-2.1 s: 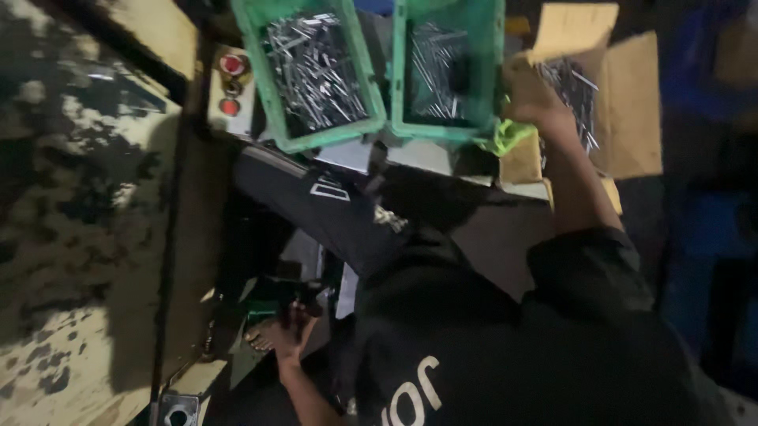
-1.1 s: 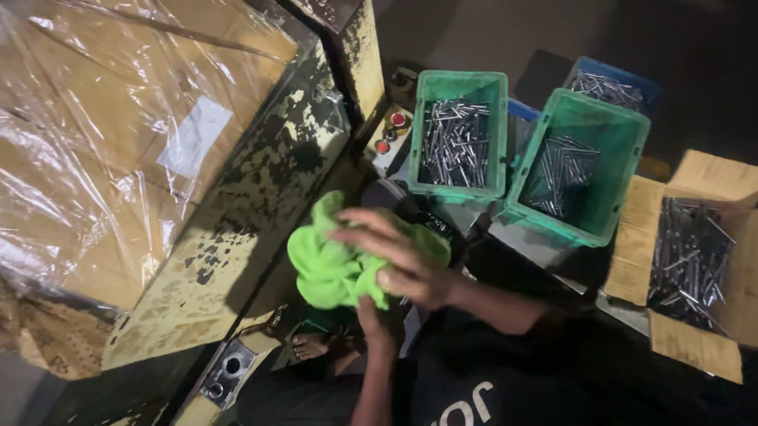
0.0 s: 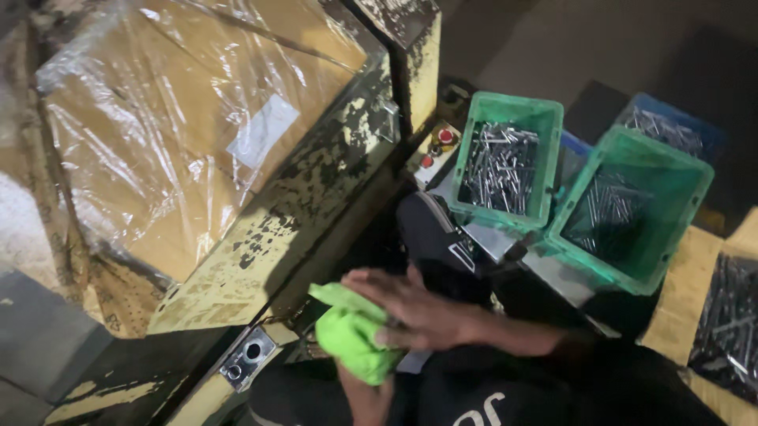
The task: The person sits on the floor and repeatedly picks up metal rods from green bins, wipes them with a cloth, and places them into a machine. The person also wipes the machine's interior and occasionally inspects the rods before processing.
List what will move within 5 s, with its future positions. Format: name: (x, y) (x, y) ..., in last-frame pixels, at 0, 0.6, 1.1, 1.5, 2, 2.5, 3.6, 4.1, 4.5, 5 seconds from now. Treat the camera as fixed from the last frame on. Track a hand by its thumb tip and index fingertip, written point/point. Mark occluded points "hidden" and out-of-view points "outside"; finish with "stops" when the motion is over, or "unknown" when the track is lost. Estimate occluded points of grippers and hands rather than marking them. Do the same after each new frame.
green cloth: (355, 334) (361, 360) (359, 369) (377, 362) (280, 377) (356, 289) (386, 344) (375, 301) (635, 192) (686, 225)
left hand: (388, 357)/(367, 329) (378, 347)/(383, 320) (349, 346)/(366, 321) (341, 352)/(364, 324) (353, 347)/(333, 316) (423, 345)/(381, 311) (389, 338)/(399, 327) (406, 312)/(389, 292) (471, 305)/(459, 276) (452, 303)/(440, 282)
right hand: (373, 351)/(345, 288) (370, 414)/(323, 379) (335, 368)/(329, 366) (358, 267)/(346, 247) (363, 411)/(343, 389) (373, 305)/(367, 281) (406, 354)/(397, 346) (413, 307)/(398, 275) (656, 204)/(676, 182) (644, 246)/(661, 228)

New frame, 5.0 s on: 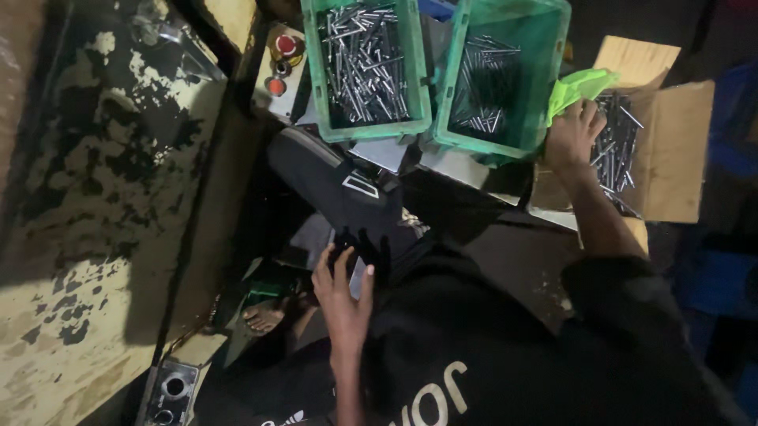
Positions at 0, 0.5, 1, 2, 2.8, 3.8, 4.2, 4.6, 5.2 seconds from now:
green cloth: (576, 90) (562, 119) (562, 119) (562, 119) (562, 119) (562, 119) (562, 119) (562, 119) hidden
sliding machine door with plastic-covered cardboard: (65, 178) (65, 178) (65, 178) (65, 178) (65, 178) (65, 178) outside outside outside
metal rod: hidden hidden hidden (353, 163) (255, 291) (351, 175) (355, 179) (339, 170) (49, 161)
left hand: (368, 269)/(348, 249) (314, 297)/(299, 291) (298, 306)/(289, 301) (325, 268)/(307, 254) (257, 322)/(232, 331) (219, 114)/(154, 92) (229, 55)/(201, 42) (214, 156)/(189, 145) (145, 384)/(116, 400)
right hand: (541, 121)/(554, 97) (555, 75)/(552, 62) (482, 79)/(477, 71) (359, 161)/(348, 148) (261, 268)/(254, 253) (363, 162)/(341, 177) (368, 155)/(347, 177) (346, 151)/(332, 169) (36, 164)/(21, 168)

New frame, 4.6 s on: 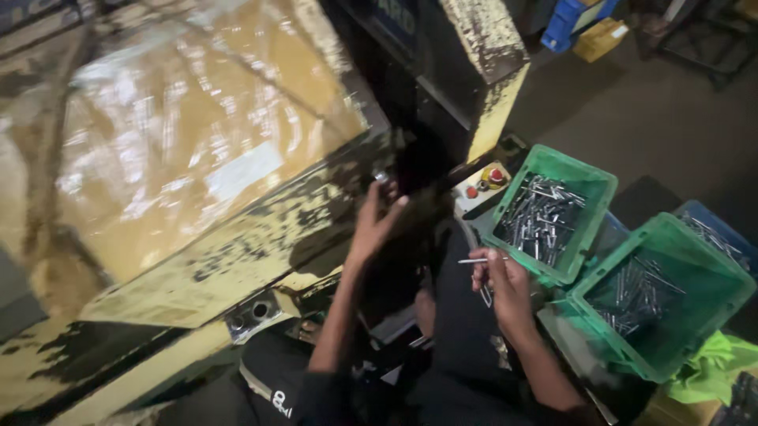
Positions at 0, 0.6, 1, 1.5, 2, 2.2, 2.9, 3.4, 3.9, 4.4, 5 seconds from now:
sliding machine door with plastic-covered cardboard: (201, 178) outside stops
metal rod: (477, 262) (320, 151) (252, 106) (254, 100) (257, 93) (255, 91) (238, 100) (240, 96) (240, 95) (238, 97) (242, 84)
metal rod: hidden hidden (238, 101) (260, 98) hidden hidden hidden hidden hidden hidden hidden
left hand: (402, 203)/(391, 188) (253, 309)/(233, 305) (250, 321)/(226, 322) (243, 321)/(223, 317) (241, 321)/(220, 322) (241, 324)/(218, 324) (238, 324)/(215, 327) (229, 333)/(217, 342) (228, 333)/(225, 342) (233, 337)/(226, 335) (292, 276)/(240, 260)
right hand: (492, 252)/(471, 258) (317, 151)/(305, 148) (245, 100)/(242, 98) (268, 86)/(264, 89) (266, 76)/(254, 92) (258, 74)/(256, 82) (234, 89)/(246, 102) (219, 102)/(245, 93) (222, 100)/(243, 101) (218, 103)/(242, 102) (260, 143)/(263, 123)

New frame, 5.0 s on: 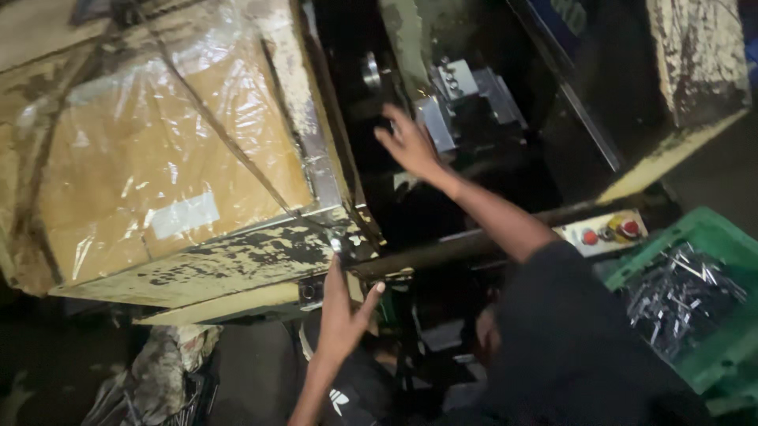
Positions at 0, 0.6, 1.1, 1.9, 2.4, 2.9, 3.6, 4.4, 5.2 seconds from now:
green cloth: hidden outside outside outside outside outside outside outside (416, 344)
sliding machine door with plastic-covered cardboard: (163, 169) (291, 233) (308, 194) (399, 125) stops
metal rod: hidden (618, 242) (584, 222) (581, 241) (596, 236) outside hidden hidden hidden
left hand: (377, 288)/(334, 253) (405, 332)/(355, 270) (514, 304)/(454, 233) (558, 295)/(558, 228) (428, 352)/(426, 342) (431, 366)/(429, 355) (430, 353)/(429, 354) (431, 359)/(425, 355) (420, 348)/(439, 332)
right hand: (384, 136)/(392, 115) (620, 246)/(617, 239) (583, 236)/(582, 223) (580, 249)/(589, 244) (587, 237)/(588, 230) outside outside outside (444, 405)/(450, 357)

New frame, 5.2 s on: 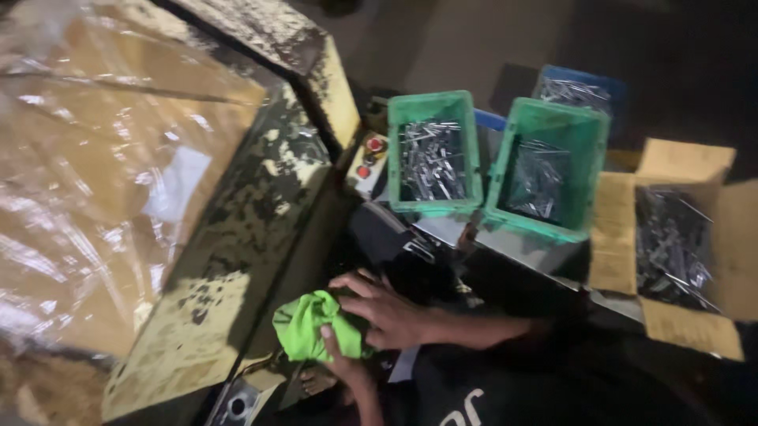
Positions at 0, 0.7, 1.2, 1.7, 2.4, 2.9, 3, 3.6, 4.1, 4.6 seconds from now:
green cloth: (315, 328) (326, 339) (346, 334) (304, 357) (350, 349) (346, 350) (350, 354) (349, 365) (343, 370) (371, 356)
left hand: (324, 328)/(331, 307) (331, 334)/(323, 323) (364, 337)/(359, 321) (307, 358)/(318, 345) (359, 348)/(351, 331) (355, 354)/(340, 342) (359, 357)/(340, 345) (355, 352)/(354, 336) (346, 355)/(347, 338) (372, 363)/(353, 346)
right hand: (359, 337)/(332, 304) (379, 369)/(333, 327) (372, 371)/(316, 310) (371, 383)/(350, 366) (379, 386)/(338, 347) (366, 384)/(333, 346) (364, 380)/(337, 347) (391, 390)/(358, 374) (370, 372)/(357, 359) (400, 385)/(389, 386)

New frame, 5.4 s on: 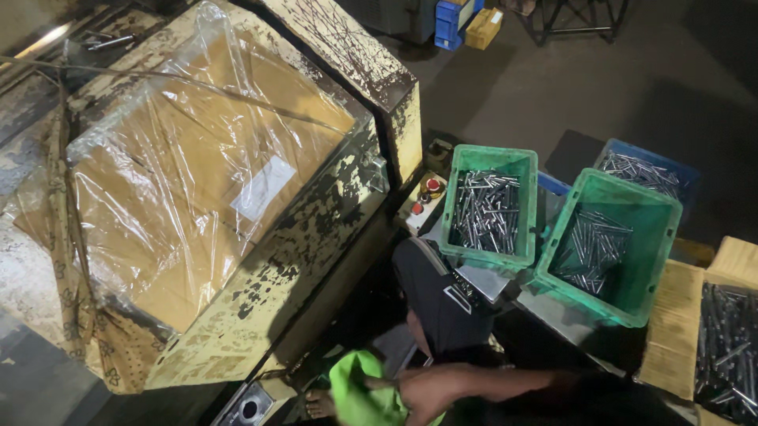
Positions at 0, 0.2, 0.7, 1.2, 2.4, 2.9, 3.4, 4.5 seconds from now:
green cloth: (367, 391) (376, 383) (508, 241) (659, 271) (658, 296) stops
metal rod: hidden hidden hidden hidden hidden hidden (556, 256) (404, 285)
left hand: (401, 380)/(403, 366) (403, 370)/(401, 355) (405, 358)/(402, 343) (406, 350)/(406, 341) (382, 374)/(379, 374) (387, 376)/(384, 368) (395, 369)/(391, 366) (396, 303)/(383, 293)
right hand: outside/(359, 383) outside/(366, 393) (533, 260)/(539, 239) (644, 285)/(660, 280) (548, 255)/(552, 250) (548, 263)/(554, 258) (550, 264)/(549, 257) (422, 273)/(415, 261)

